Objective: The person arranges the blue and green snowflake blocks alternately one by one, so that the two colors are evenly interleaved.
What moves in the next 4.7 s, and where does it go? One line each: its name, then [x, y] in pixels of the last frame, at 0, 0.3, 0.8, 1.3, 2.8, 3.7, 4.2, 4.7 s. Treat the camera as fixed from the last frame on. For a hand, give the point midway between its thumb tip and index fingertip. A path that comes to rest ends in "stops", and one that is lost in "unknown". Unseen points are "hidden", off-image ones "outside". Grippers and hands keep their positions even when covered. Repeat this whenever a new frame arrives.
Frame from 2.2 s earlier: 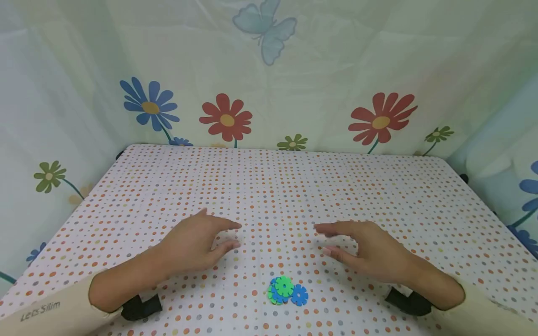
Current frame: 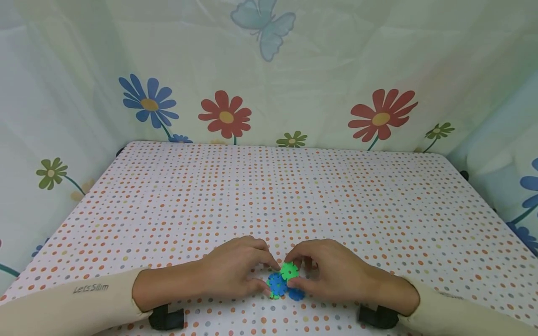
green snowflake block: [289, 272] [301, 260] [310, 257] [311, 257] [272, 216] [255, 196] stops
blue snowflake block: [277, 284] [278, 284] [277, 284] [277, 284] [244, 205] [242, 198] stops
left hand: [286, 283] [290, 287] [292, 287] [293, 287] [258, 206] [255, 200] stops
right hand: [297, 274] [310, 264] [320, 260] [319, 260] [284, 215] [266, 198] stops

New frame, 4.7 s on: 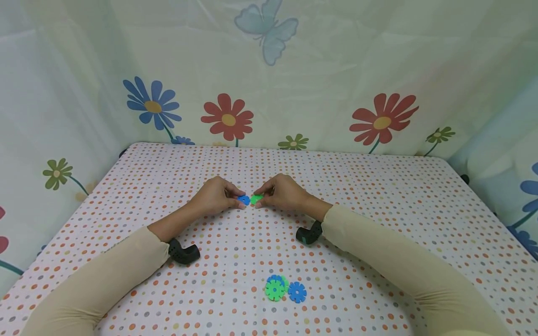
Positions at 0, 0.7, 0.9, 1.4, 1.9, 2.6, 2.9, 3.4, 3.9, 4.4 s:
left hand: [257, 201] [257, 201] [257, 201] [257, 201] [257, 200] [257, 201] [257, 201] [263, 199] [271, 200] [270, 200]
right hand: [267, 200] [268, 200] [268, 200] [267, 200] [268, 200] [276, 197] [288, 217] [299, 261] [284, 282] [283, 292]

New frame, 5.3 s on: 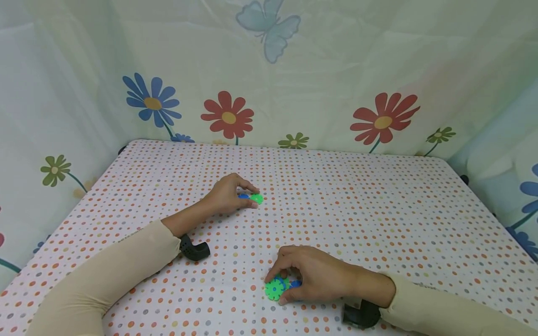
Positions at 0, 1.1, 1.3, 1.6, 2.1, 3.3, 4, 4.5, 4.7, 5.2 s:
blue snowflake block: [280, 282] [282, 283] [282, 283] [282, 283] [282, 276] [274, 201] [269, 198] stops
right hand: [284, 294] [289, 292] [289, 292] [289, 290] [293, 279] [288, 202] [282, 199] stops

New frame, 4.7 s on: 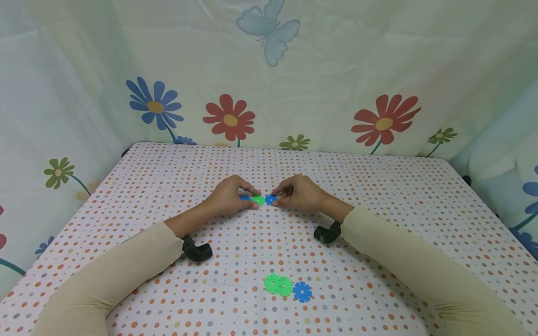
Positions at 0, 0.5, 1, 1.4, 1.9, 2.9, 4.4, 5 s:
green snowflake block: [285, 287] [285, 287] [285, 287] [285, 287] [285, 287] [284, 284] [294, 257] [292, 259]
left hand: [271, 200] [271, 201] [271, 201] [272, 202] [277, 202] [284, 201] stops
right hand: [284, 200] [284, 200] [284, 200] [287, 201] [299, 241] [297, 287] [309, 259] [303, 262]

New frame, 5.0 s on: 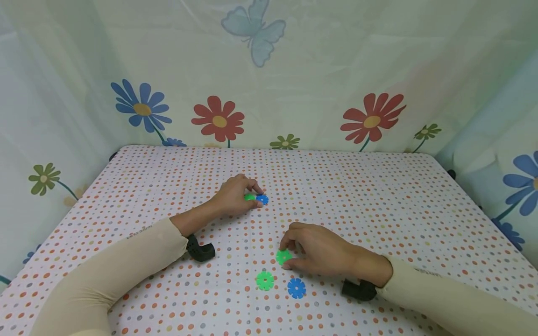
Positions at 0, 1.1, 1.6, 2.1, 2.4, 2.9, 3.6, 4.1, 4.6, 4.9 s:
green snowflake block: [284, 258] [284, 248] [285, 216] [278, 198] stops
right hand: [294, 260] [292, 249] [295, 216] [289, 198] [289, 198] [288, 197] [287, 197] [288, 198] [287, 198] [287, 193]

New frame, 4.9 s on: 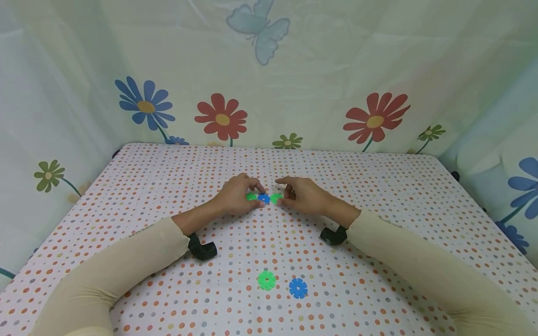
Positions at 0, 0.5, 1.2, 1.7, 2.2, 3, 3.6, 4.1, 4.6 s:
blue snowflake block: [298, 287] [298, 287] [298, 287] [298, 288] [296, 291] [296, 241] [293, 199] stops
left hand: [277, 199] [280, 199] [289, 199] stops
right hand: [289, 193] [294, 223] [309, 289] [308, 290] [308, 293] [308, 241] [305, 200] [302, 196] [303, 195]

